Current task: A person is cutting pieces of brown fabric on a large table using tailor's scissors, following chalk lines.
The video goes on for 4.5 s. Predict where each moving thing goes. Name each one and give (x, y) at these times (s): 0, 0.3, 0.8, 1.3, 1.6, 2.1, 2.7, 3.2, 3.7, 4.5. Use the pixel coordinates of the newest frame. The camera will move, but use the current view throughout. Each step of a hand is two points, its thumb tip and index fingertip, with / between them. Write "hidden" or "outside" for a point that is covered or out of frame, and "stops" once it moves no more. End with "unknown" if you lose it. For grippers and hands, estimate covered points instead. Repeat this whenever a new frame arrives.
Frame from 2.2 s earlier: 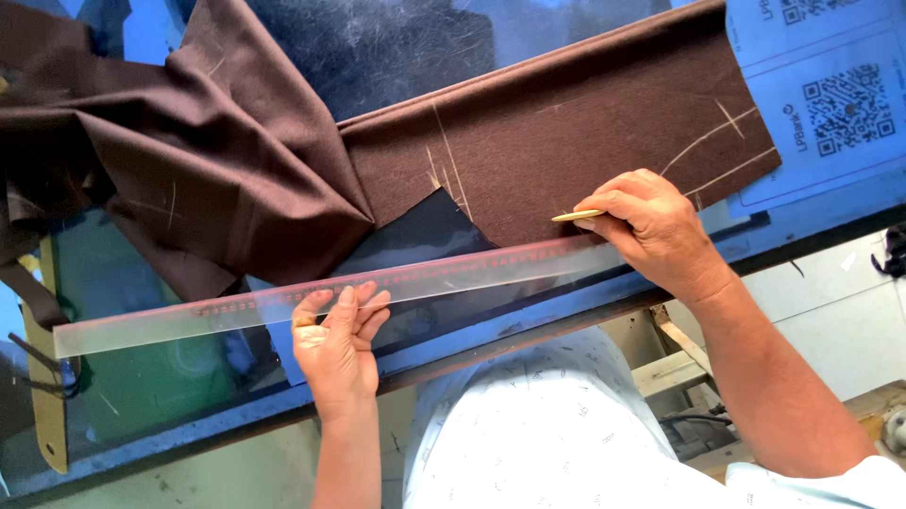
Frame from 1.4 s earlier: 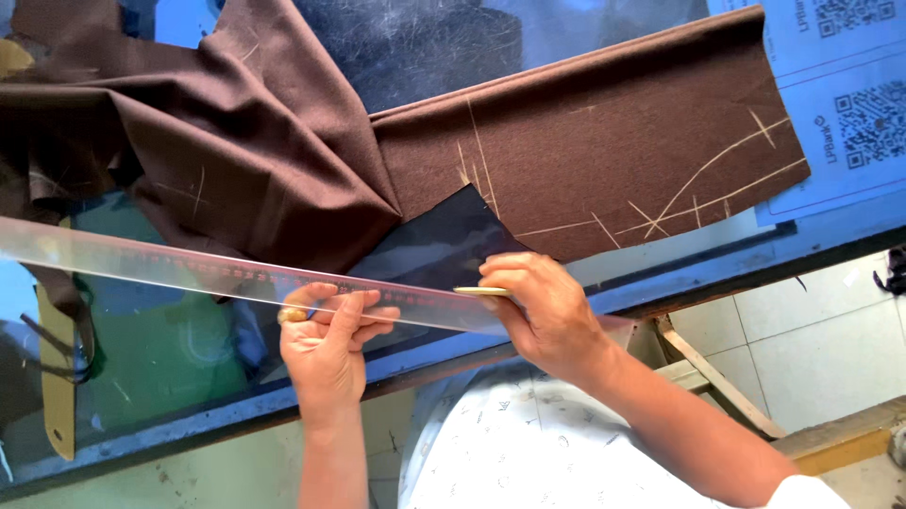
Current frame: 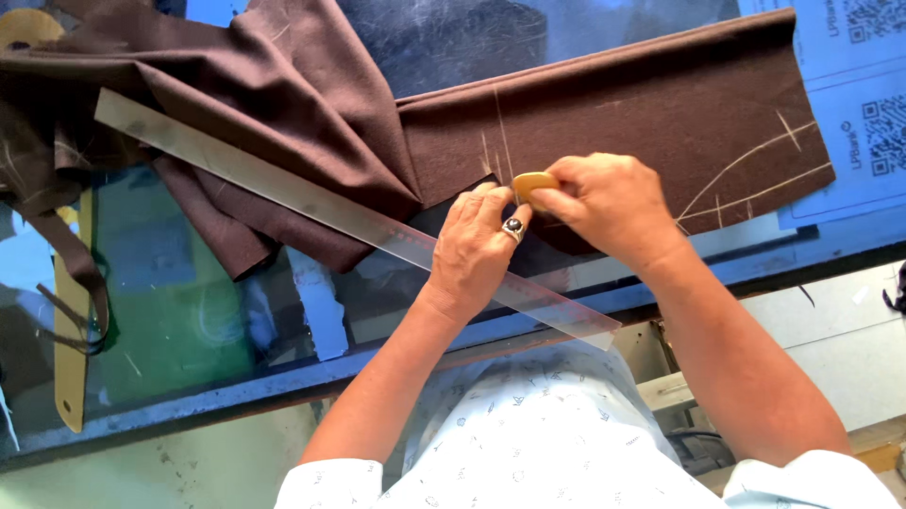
long clear ruler: (354, 221) (354, 221) (354, 221) (354, 221) (354, 225) (457, 240) (665, 154) (680, 120) (680, 95) (709, 90)
yellow tailor's chalk: (534, 184) (557, 200) (599, 212) (643, 233) (634, 321) (765, 241) outside outside outside (847, 93)
left hand: (517, 212)/(527, 209) (522, 215)/(531, 213) (565, 237)/(578, 229) (586, 244)/(609, 231) (459, 296)/(469, 248) (561, 277)/(564, 257) (562, 168)/(525, 156) (614, 150)/(551, 132) (636, 121)/(564, 119) (618, 147)/(565, 126)
right hand: (540, 192)/(548, 183) (563, 200)/(576, 191) (607, 206)/(629, 214) (645, 232)/(659, 243) (626, 334)/(630, 325) (766, 257)/(778, 251) outside/(896, 68) outside outside (856, 94)/(847, 51)

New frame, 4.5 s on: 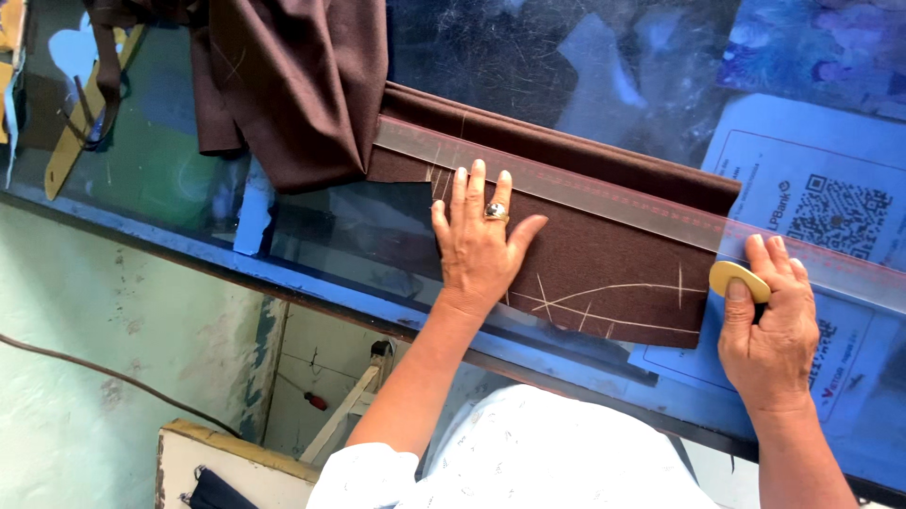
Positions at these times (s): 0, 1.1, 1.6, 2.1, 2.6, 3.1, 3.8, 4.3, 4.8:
long clear ruler: (651, 215) (657, 211) (662, 216) (664, 218) (643, 214) (651, 207) (651, 210) (658, 207) (688, 137)
yellow tailor's chalk: (738, 280) (757, 278) (748, 281) (747, 282) (735, 253) (446, 117) (783, 215) (880, 203) outside
left hand: (540, 217)/(506, 176) (462, 194)/(484, 172) (503, 200)/(491, 173) (506, 201)/(492, 173) (538, 191)/(489, 170) (529, 180)/(488, 164) (537, 188)/(488, 166) (552, 254)/(484, 205) (550, 262)/(484, 214)
right hand: (742, 285)/(759, 245) (753, 282)/(767, 248) (750, 283)/(763, 246) (750, 283)/(763, 245) (733, 249)/(740, 235) (459, 120)/(458, 109) (805, 216)/(782, 208) (879, 207)/outside outside

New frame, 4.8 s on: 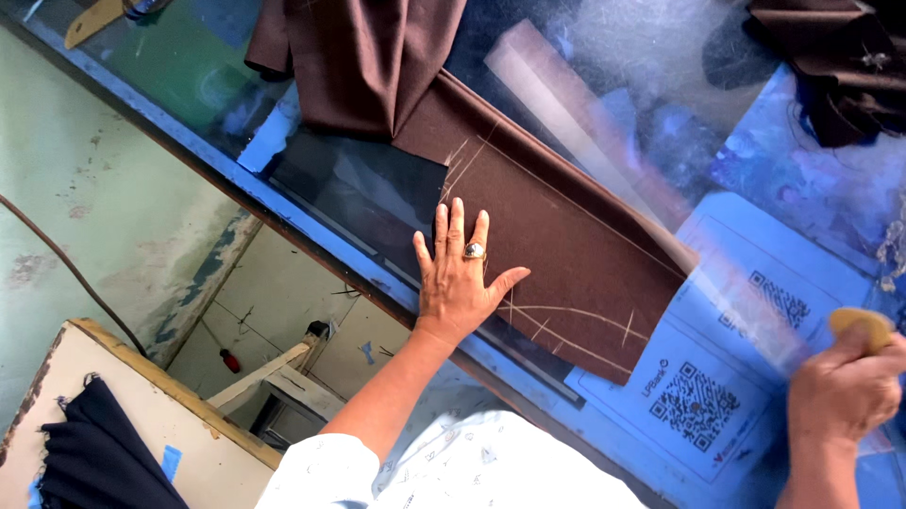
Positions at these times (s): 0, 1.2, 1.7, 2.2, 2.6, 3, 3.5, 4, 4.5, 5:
long clear ruler: (665, 219) (691, 217) stops
yellow tailor's chalk: (859, 328) (761, 301) stops
tailor's scissors with blue handles: hidden hidden hidden (887, 381) (879, 427) (814, 360) (795, 357) (750, 316) (717, 288) (675, 258)
left hand: (525, 274)/(482, 213) (453, 354)/(452, 346) (569, 429)/(565, 423) (567, 374)/(562, 371) (636, 319)/(602, 258) (647, 323)/(601, 250) (648, 324)/(605, 249) stops

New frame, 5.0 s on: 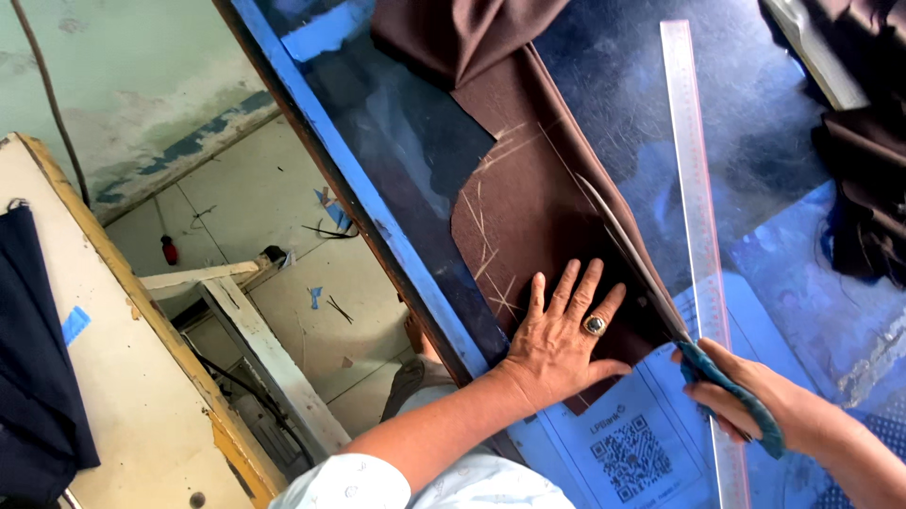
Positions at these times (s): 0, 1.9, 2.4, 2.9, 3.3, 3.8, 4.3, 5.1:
tailor's scissors with blue handles: (674, 325) (670, 462) (483, 448) (388, 480) (403, 381) (427, 389) (484, 404) (513, 365)
left hand: (630, 371)/(623, 287) (599, 480)/(602, 478) (438, 185)/(443, 179) (446, 265)/(444, 262) (471, 253)/(471, 261) (456, 245)/(457, 267) (456, 252)/(457, 265) (462, 254)/(454, 266)
right hand: (688, 386)/(670, 371) outside/(647, 500) outside/(456, 497) (362, 501)/(323, 505) (345, 425)/(374, 404) (377, 450)/(377, 435) (461, 480)/(492, 448) (512, 464)/(537, 399)

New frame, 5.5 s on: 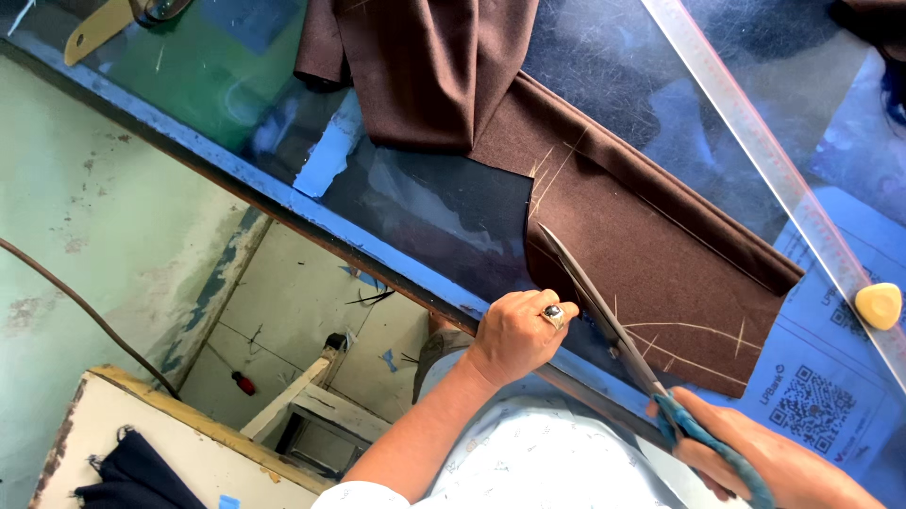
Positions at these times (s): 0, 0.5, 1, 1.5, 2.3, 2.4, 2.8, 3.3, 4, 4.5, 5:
tailor's scissors with blue handles: (640, 368) (621, 369) (568, 391) (541, 373) (480, 342) (480, 329) (481, 303) (492, 281) (454, 322) (482, 406) (631, 422)
large brown fabric: (439, 82) (439, 82) (439, 82) (439, 82) (439, 82) (439, 82) (439, 82) (439, 82) outside outside outside
chalk-marked brown fabric piece: hidden hidden hidden hidden hidden hidden hidden hidden (659, 280) (659, 280) (637, 266)
left hand: (558, 302)/(558, 318) (557, 303)/(561, 314) (500, 288)/(513, 309) (523, 222)/(535, 205) (570, 138)/(592, 141) (561, 135)/(600, 140) (544, 153)/(600, 114) (543, 147)/(599, 111) (550, 64)/(590, 27) outside (616, 331)/(654, 300)
right hand: (678, 439)/(651, 403) (658, 438)/(631, 405) (562, 462)/(551, 459) (532, 466)/(564, 418) (431, 409)/(473, 393) (401, 403)/(473, 382) (398, 380)/(460, 354) (442, 324)/(434, 317) (398, 374)/(443, 371) (416, 437)/(435, 411) (559, 464)/(571, 429)

